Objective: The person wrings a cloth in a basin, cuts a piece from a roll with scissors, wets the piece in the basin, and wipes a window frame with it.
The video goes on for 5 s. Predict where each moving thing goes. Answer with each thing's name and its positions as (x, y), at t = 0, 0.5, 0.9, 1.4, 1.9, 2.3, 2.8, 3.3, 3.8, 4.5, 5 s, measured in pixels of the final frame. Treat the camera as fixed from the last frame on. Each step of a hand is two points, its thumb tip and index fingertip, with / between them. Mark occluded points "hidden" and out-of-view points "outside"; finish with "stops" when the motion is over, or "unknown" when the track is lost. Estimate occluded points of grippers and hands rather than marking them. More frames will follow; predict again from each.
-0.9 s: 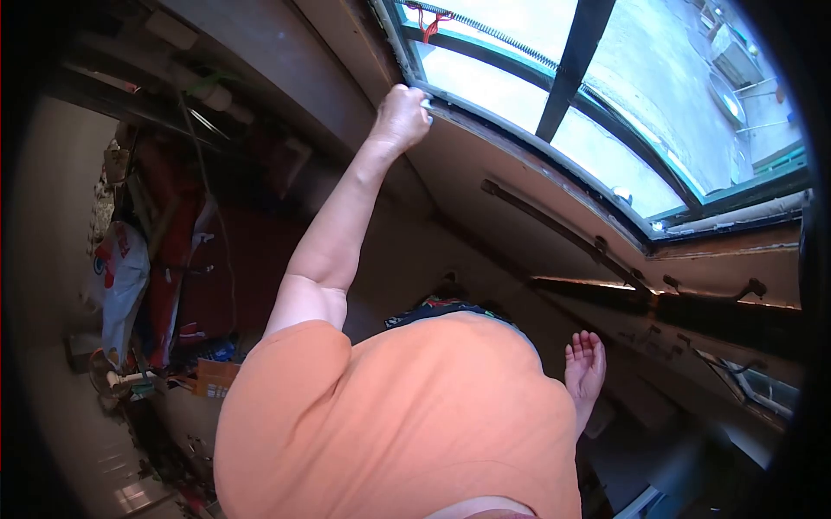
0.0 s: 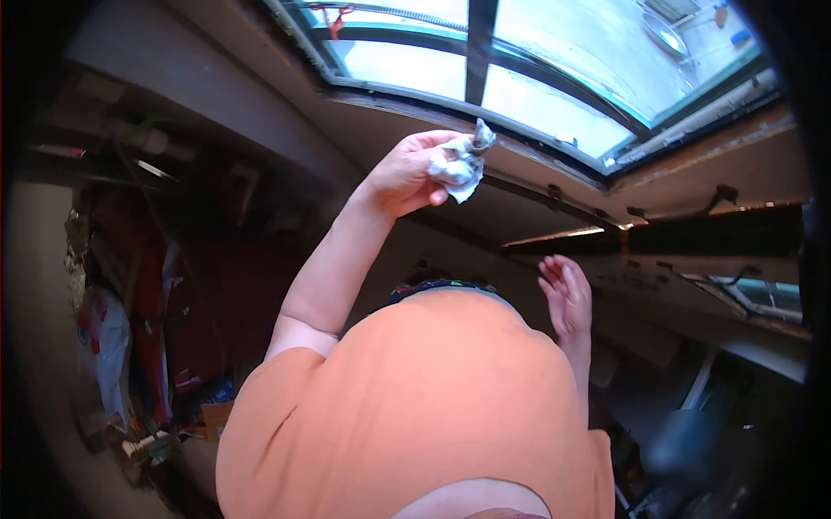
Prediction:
small crumpled white cloth piece: (461, 162) (476, 194) (481, 194) (487, 205) (486, 222) (474, 226) (464, 121) (370, 99) (550, 148) (608, 182) (529, 134)
left hand: (457, 150)/(476, 143) (462, 185)/(488, 169) (467, 188)/(482, 179) (474, 206)/(463, 172) (477, 220)/(487, 216) (464, 221)/(471, 213) (445, 124)/(456, 115) (351, 98)/(354, 102) (525, 157)/(535, 150) (583, 190)/(596, 182) (523, 151)/(531, 147)
right hand: (566, 267)/(557, 258) (486, 217)/(501, 198) (489, 217)/(497, 203) (490, 225)/(502, 212) (499, 229)/(508, 203) (481, 234)/(483, 218) (519, 249)/(520, 241) (542, 287)/(541, 280) (558, 305)/(558, 297) (577, 330)/(577, 323) (578, 340)/(577, 334)

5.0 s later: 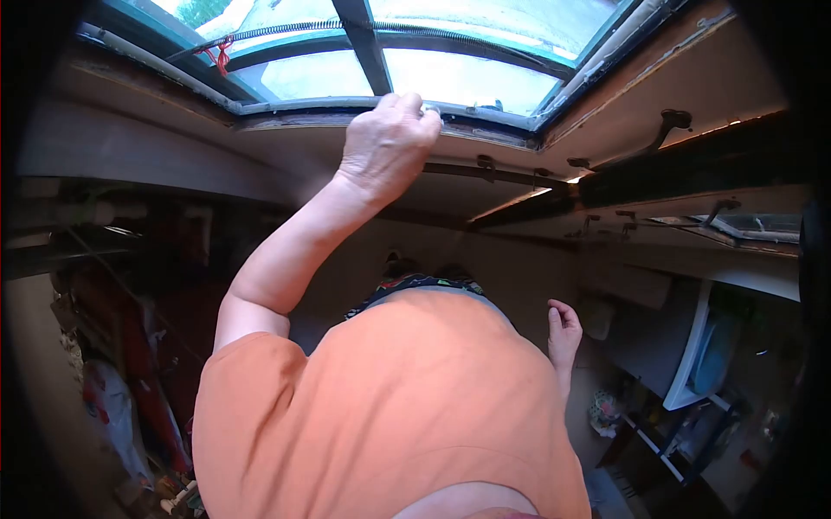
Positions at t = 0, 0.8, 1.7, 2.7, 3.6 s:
small crumpled white cloth piece: (430, 110) hidden (259, 117) (551, 122) (685, 33)
left hand: (427, 130)/(436, 124) (434, 139)/(434, 140) (263, 129)/(264, 132) (537, 145)/(545, 142) (654, 46)/(690, 33)
right hand: (552, 308)/(551, 302) (527, 293)/(524, 286) (516, 286)/(514, 280) (545, 318)/(544, 311) (549, 336)/(549, 330)

